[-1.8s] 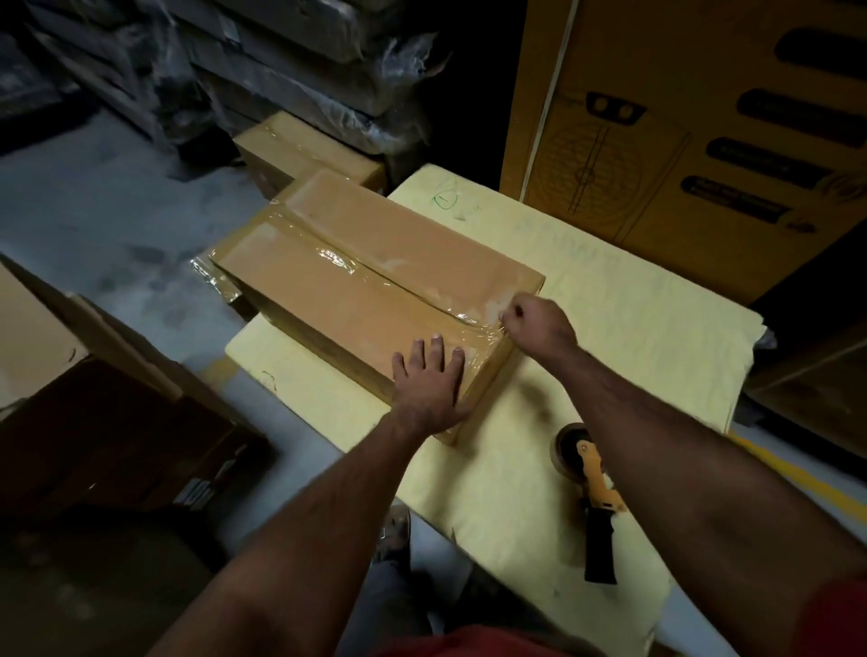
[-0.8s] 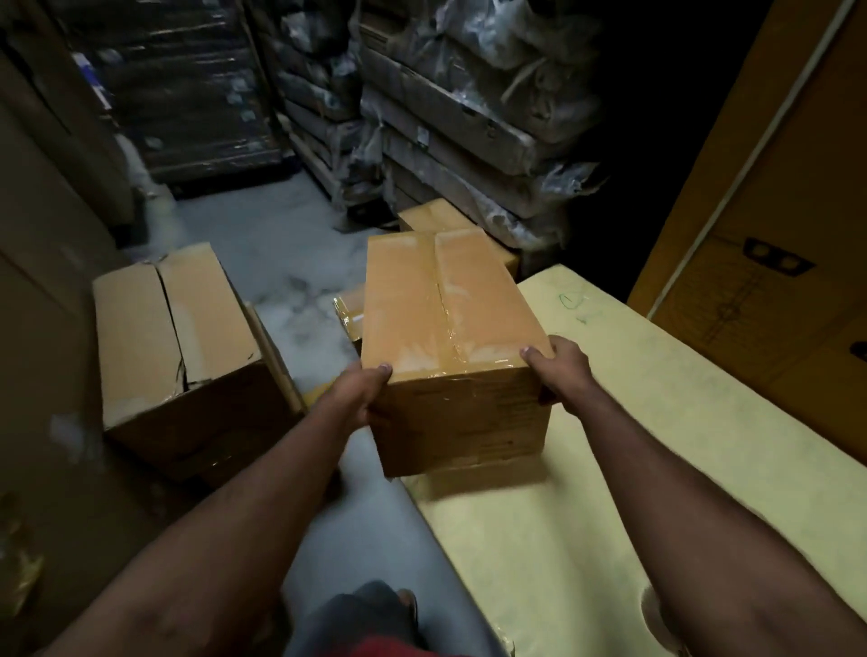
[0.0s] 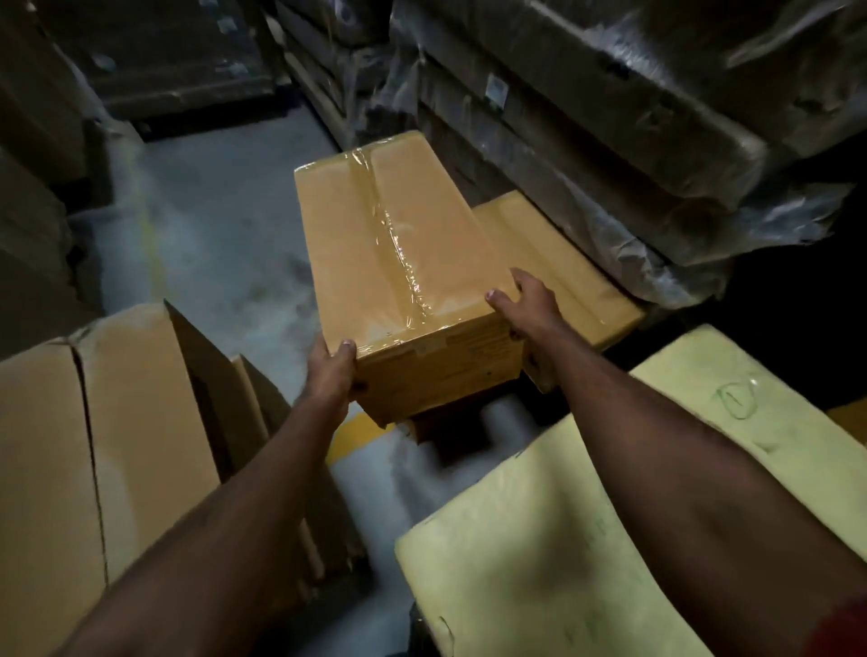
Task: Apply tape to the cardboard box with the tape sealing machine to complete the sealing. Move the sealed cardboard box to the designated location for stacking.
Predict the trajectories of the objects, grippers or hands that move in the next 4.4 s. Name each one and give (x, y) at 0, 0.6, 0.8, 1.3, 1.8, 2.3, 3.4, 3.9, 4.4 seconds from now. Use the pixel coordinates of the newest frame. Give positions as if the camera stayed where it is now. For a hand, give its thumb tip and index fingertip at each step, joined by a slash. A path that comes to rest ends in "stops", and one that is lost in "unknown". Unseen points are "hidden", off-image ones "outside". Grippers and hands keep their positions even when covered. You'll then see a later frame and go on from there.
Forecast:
taped cardboard box: (402, 264) (439, 295) (439, 289) (447, 291) (449, 340) stops
cardboard box with worn flaps: (108, 467) (108, 467) (108, 467) (108, 467) (108, 467) (108, 467) (148, 473) (192, 445) (774, 562)
left hand: (348, 340)/(341, 330) (427, 382)/(404, 370) (441, 393)/(425, 378) (450, 392)/(437, 390) (454, 504)/(463, 494) outside outside outside outside
right hand: (489, 289)/(506, 274) (517, 350)/(530, 335) (517, 360)/(525, 351) (520, 386)/(534, 357) (521, 493)/(516, 443) outside (187, 618)/(246, 568) outside outside

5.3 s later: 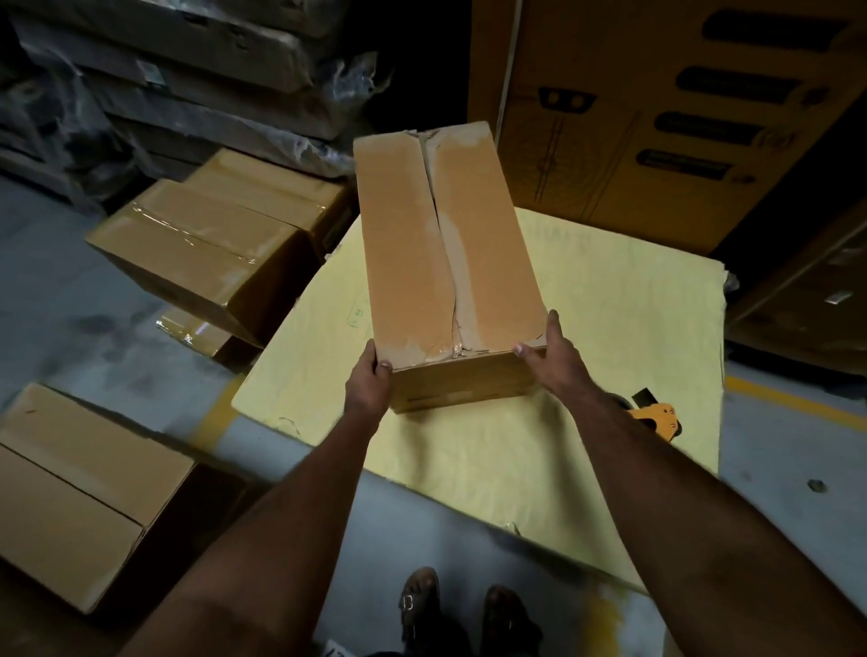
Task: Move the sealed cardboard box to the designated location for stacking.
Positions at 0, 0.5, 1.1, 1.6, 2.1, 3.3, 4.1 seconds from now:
cardboard box with worn flaps: (450, 264) (449, 260) (443, 264) (443, 264) (443, 264) (460, 319) (480, 345)
orange handheld tape dispenser: (650, 417) (650, 417) (661, 428) (668, 405) (672, 238) (531, 238) (450, 115)
left hand: (382, 363)/(388, 344) (467, 373)/(468, 344) (629, 468)/(623, 452) (613, 458)/(604, 446) (546, 308)/(538, 305) (443, 380)/(423, 374) (400, 137)/(431, 155)
right hand: (516, 344)/(555, 312) (566, 413)/(594, 398) (638, 488)/(662, 479) (655, 478)/(665, 459) (611, 311)/(615, 301) (529, 305)/(530, 310) (467, 211)/(462, 213)

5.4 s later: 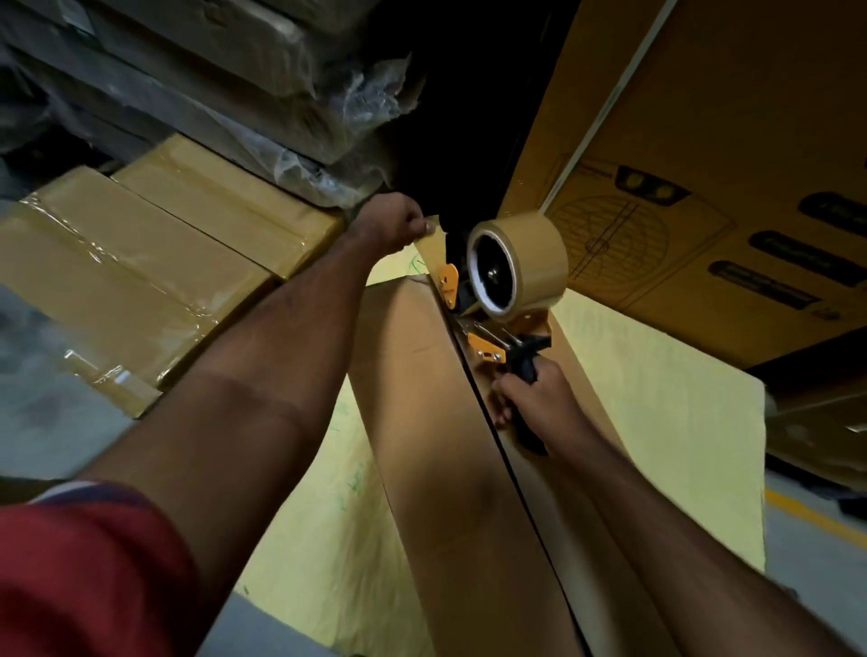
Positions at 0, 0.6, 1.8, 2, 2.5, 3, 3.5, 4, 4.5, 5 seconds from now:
orange handheld tape dispenser: (504, 298) (491, 317) (490, 326) (488, 325) (487, 325) (504, 397) (524, 451) (546, 493) (551, 506) (543, 522)
left hand: (428, 227)/(412, 238) (424, 231)/(410, 238) (425, 242)/(415, 266) (441, 271)/(420, 291) (431, 286)/(422, 289) (449, 308)/(413, 268) (463, 368)/(431, 295) (487, 478)/(468, 433) outside/(552, 612) outside
right hand: (497, 379)/(495, 381) (488, 394)/(489, 398) (488, 400)/(488, 402) (488, 403)/(488, 403) (489, 398)/(493, 403) (513, 477)/(517, 473) (537, 540)/(541, 539) (560, 577)/(568, 580) (561, 582)/(566, 582) (552, 597)/(562, 598)

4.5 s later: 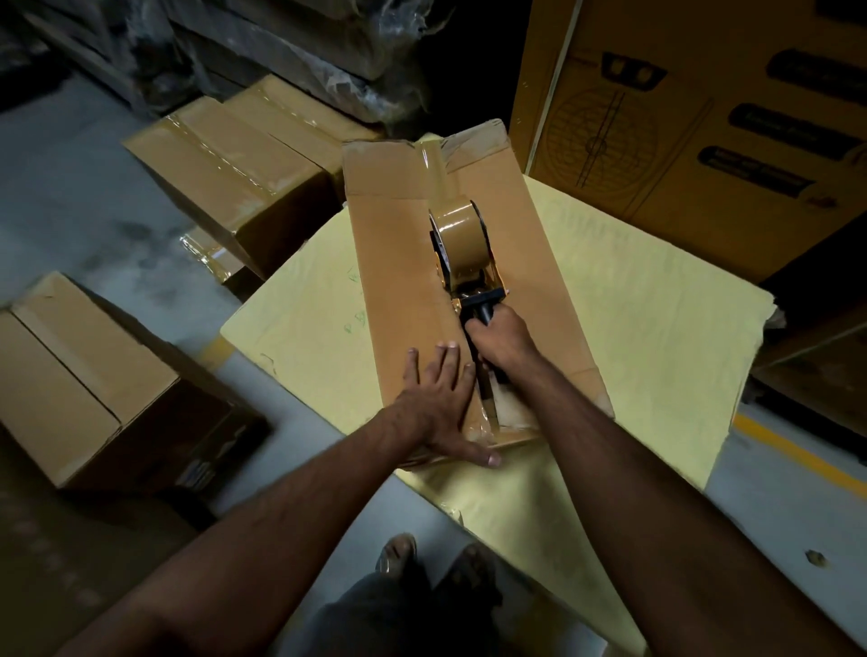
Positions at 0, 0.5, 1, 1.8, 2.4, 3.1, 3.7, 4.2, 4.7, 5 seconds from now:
orange handheld tape dispenser: (467, 260) (460, 272) (467, 273) (470, 273) (484, 247) (484, 259) (484, 276) stops
left hand: (496, 456)/(469, 356) (484, 447)/(456, 376) (487, 446)/(466, 389) (442, 224)/(443, 201) (442, 200)/(441, 179) (444, 182)/(435, 164) (452, 212)/(436, 167) (447, 207)/(431, 162) (435, 168)/(423, 126) (447, 203)/(424, 150)
right hand: (470, 320)/(478, 327) (463, 329)/(473, 336) (467, 331)/(477, 339) (475, 330)/(478, 332) (481, 309)/(485, 316) (482, 319)/(482, 320) (482, 337)/(485, 339) stops

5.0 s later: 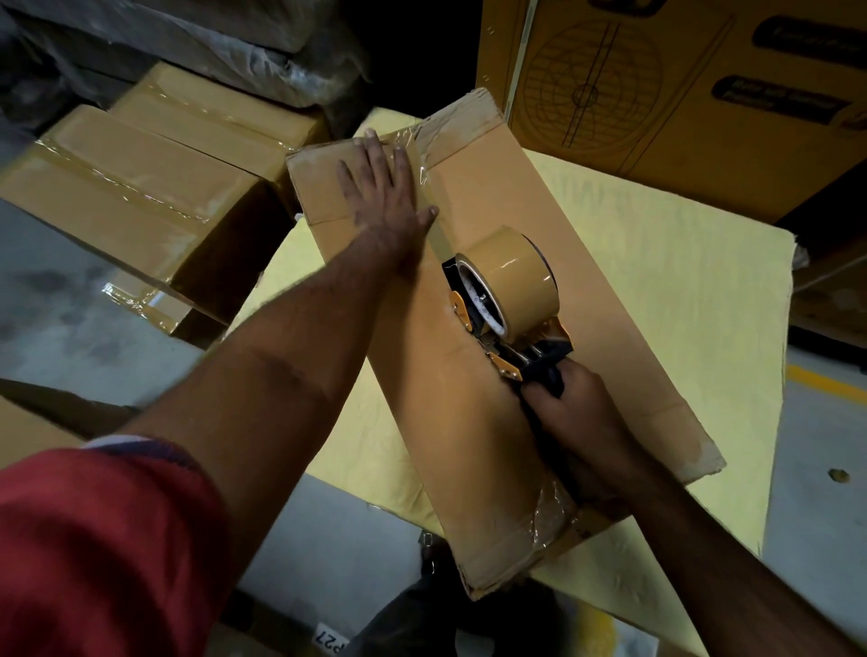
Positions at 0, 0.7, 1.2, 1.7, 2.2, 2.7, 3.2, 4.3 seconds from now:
orange handheld tape dispenser: (508, 305) (505, 311) (536, 361) (546, 370) (590, 474) (600, 488) (634, 539) (636, 493)
left hand: (437, 208)/(395, 144) (448, 295)/(443, 240) (473, 302)/(450, 251) (471, 347)/(464, 275) (505, 344)/(470, 281) (515, 433)/(505, 349) (549, 462)/(536, 383) (553, 513)/(525, 445)
right hand: (523, 383)/(523, 380) (518, 387)/(525, 389) (557, 449)/(563, 448) (565, 462)/(571, 463) (619, 576)/(635, 585) (626, 589)/(636, 597) (671, 653)/outside (651, 590)/(662, 605)

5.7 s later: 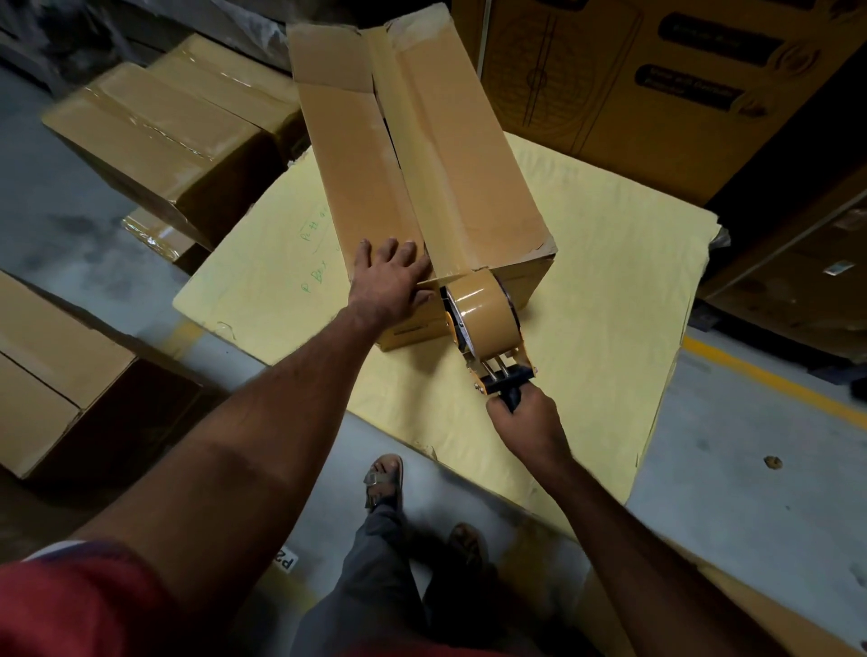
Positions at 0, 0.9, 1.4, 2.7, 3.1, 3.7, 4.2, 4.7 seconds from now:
orange handheld tape dispenser: (486, 336) (464, 334) (573, 353) (572, 319) stops
left hand: (431, 291)/(427, 251) (420, 283)/(428, 261) (408, 285)/(414, 262) (432, 221)/(440, 212) (429, 213)/(437, 211) (413, 220)/(408, 224) (416, 209)/(418, 193) (405, 206)/(407, 176)
right hand: (496, 401)/(504, 410) (444, 394)/(447, 405) (536, 410)/(557, 406) (440, 185)/(449, 165) (439, 190)/(445, 191) (426, 203)/(430, 216) (424, 212)/(448, 201) (426, 221)/(414, 197)

